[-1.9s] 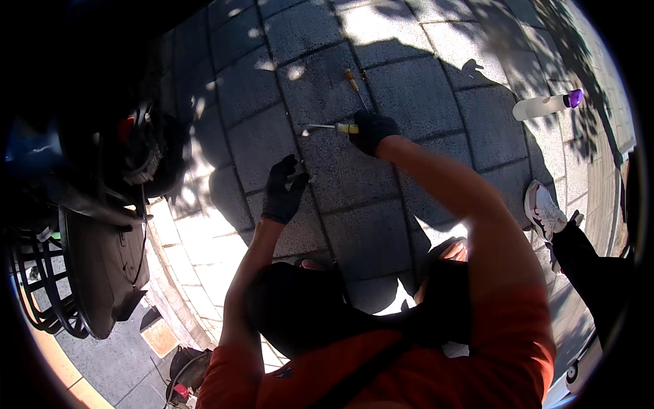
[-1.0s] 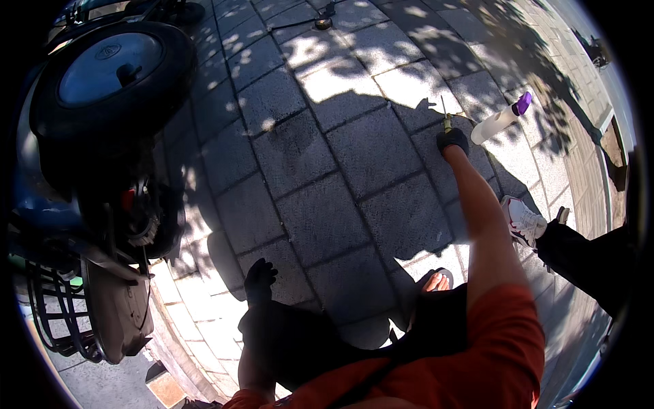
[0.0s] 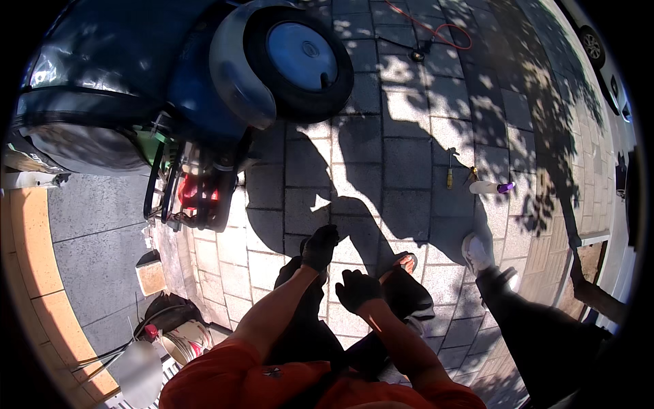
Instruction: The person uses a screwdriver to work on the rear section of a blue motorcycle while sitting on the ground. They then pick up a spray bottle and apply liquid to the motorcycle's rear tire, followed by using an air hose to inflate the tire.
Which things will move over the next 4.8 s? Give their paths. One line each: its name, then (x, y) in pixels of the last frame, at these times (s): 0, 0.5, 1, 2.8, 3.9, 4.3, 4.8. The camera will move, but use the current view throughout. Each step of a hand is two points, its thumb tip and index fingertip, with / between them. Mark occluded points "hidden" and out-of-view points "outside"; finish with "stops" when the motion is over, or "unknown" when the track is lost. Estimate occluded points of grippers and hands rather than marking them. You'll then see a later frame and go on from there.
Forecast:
tire inflator with round gauge and orange air hose: (418, 52) (418, 52) (418, 52) (418, 52) (415, 50) (418, 63) (390, 56)
left hand: (335, 236)/(337, 230) (301, 229)/(306, 224) (340, 152)/(343, 163) (586, 128)/(584, 127) (397, 80)/(389, 77) (397, 68)/(389, 66) (383, 73)/(369, 71)
right hand: (339, 284)/(348, 279) (389, 314)/(400, 296) (468, 195)/(471, 197) (549, 38)/(549, 44) (401, 38)/(400, 37) (393, 50)/(395, 47) (369, 44)/(366, 50)

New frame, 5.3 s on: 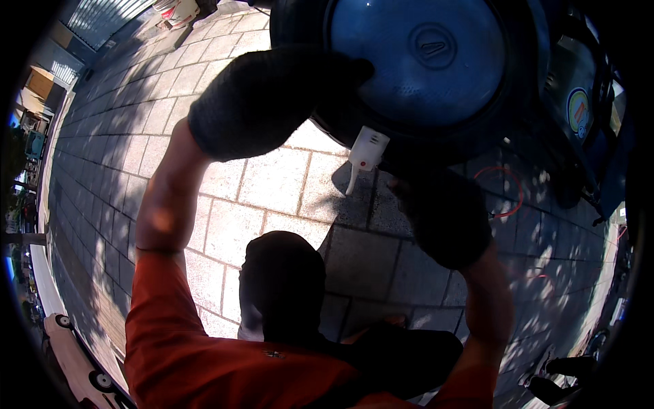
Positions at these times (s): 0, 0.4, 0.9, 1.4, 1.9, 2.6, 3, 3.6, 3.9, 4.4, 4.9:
tire inflator with round gauge and orange air hose: (431, 250) (393, 214) (392, 207) (436, 190) (429, 196) (392, 204) (355, 194) (488, 225) (480, 212) (471, 211) (471, 214)
left hand: (318, 97)/(352, 71) (327, 107)/(366, 73) (335, 120)/(366, 75) (313, 101)/(348, 75) (308, 95)/(347, 73) (297, 116)/(339, 99) (305, 105)/(335, 87) (337, 123)/(351, 96) (334, 118)/(348, 104) (328, 118)/(330, 97) (333, 120)/(340, 94)
right hand: (398, 190)/(401, 170) (384, 164)/(383, 144) (398, 161)/(385, 131) (322, 161)/(363, 120) (330, 151)/(357, 127) (430, 196)/(431, 179) (357, 187)/(367, 161) (458, 250)/(435, 234) (482, 233)/(445, 229) (472, 227)/(459, 243) (465, 233)/(457, 219)

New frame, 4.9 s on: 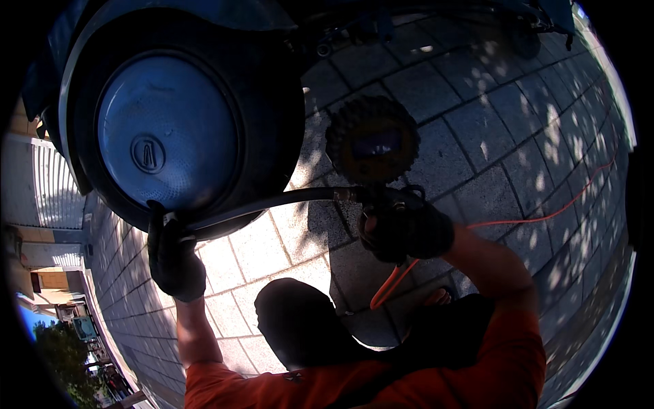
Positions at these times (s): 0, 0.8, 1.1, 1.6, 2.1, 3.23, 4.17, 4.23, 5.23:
tire inflator with round gauge and orange air hose: (374, 192) (398, 205) (401, 205) (374, 209) (363, 211) (357, 207) (346, 217) (345, 213) (301, 250)
left hand: (182, 233)/(171, 214) (189, 243)/(161, 225) (186, 237)/(163, 218) (170, 238)/(161, 218) (168, 238)/(162, 222) (169, 236)/(160, 217) (209, 227)/(163, 221) (209, 230)/(164, 224) (205, 253)/(170, 226)
right hand: (366, 228)/(351, 217) (389, 237)/(389, 243) (387, 232)/(383, 239) (366, 244)/(357, 242) (379, 224)/(349, 239) (364, 249)/(340, 234) (352, 219)/(346, 208) (352, 213)/(346, 202) (383, 251)/(386, 227)

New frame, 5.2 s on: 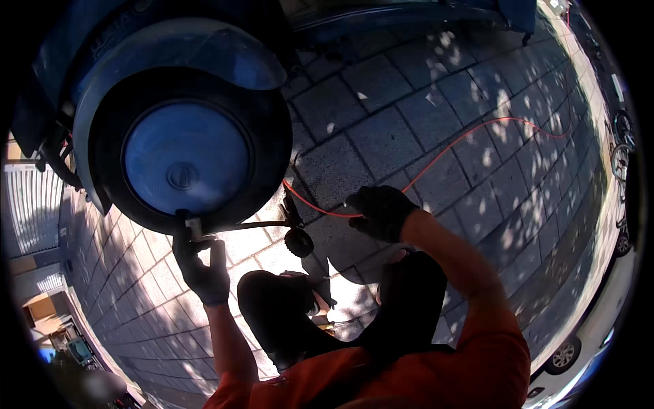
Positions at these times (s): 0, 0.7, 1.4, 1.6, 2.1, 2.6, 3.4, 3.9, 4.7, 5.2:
tire inflator with round gauge and orange air hose: (295, 227) (316, 241) hidden hidden hidden hidden hidden hidden hidden hidden
left hand: (220, 240)/(189, 223) (272, 250)/(257, 238) (554, 80)/(540, 79) (562, 60)/(552, 55) (557, 76)/(550, 79) unknown

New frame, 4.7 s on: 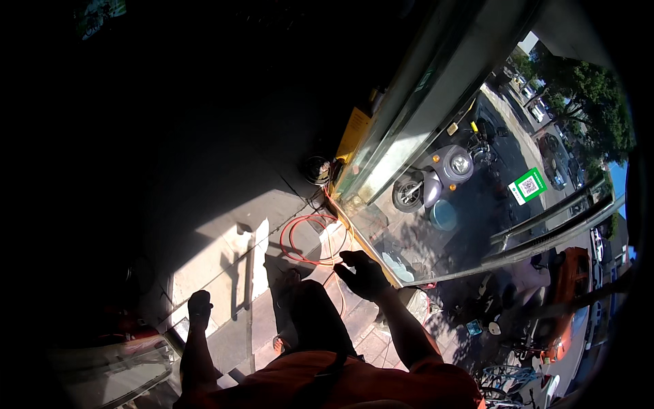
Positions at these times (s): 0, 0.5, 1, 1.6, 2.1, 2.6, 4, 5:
left hand: (213, 303)/(207, 303) (225, 213)/(222, 208) (364, 33)/(367, 29) (450, 2)/(456, 3) (430, 20)/(433, 13) (374, 48)/(380, 48) (465, 19)/(471, 19) (343, 76)/(340, 78)
right hand: (339, 266)/(344, 254) (417, 75)/(423, 64) (452, 7)/outside (474, 12)/outside (465, 9)/outside (467, 3)/outside (492, 29)/(510, 15) (356, 63)/(364, 65)

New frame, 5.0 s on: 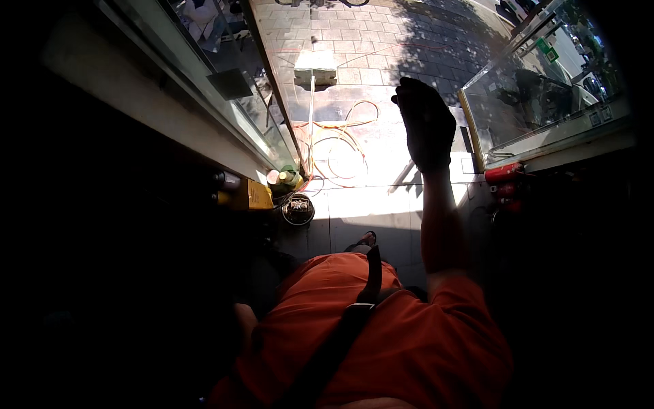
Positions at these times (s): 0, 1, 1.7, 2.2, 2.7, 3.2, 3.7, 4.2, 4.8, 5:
left hand: (220, 277)/(223, 279) (368, 92)/(362, 94) (377, 97)/(374, 103) (395, 22)/(392, 23) (402, 40)/(399, 43) (449, 4)/(448, 4) (441, 23)/(439, 23) (481, 3)/(480, 3) (503, 25)/(502, 26) (507, 27)/(506, 29)
right hand: (400, 99)/(403, 84) (483, 90)/(483, 90) (470, 32)/(468, 35) (464, 24)/(463, 25) (464, 56)/(464, 59) (462, 66)/(462, 70) (480, 46)/(479, 49) (493, 47)/(492, 49) (510, 39)/(509, 42) (516, 39)/(514, 40)

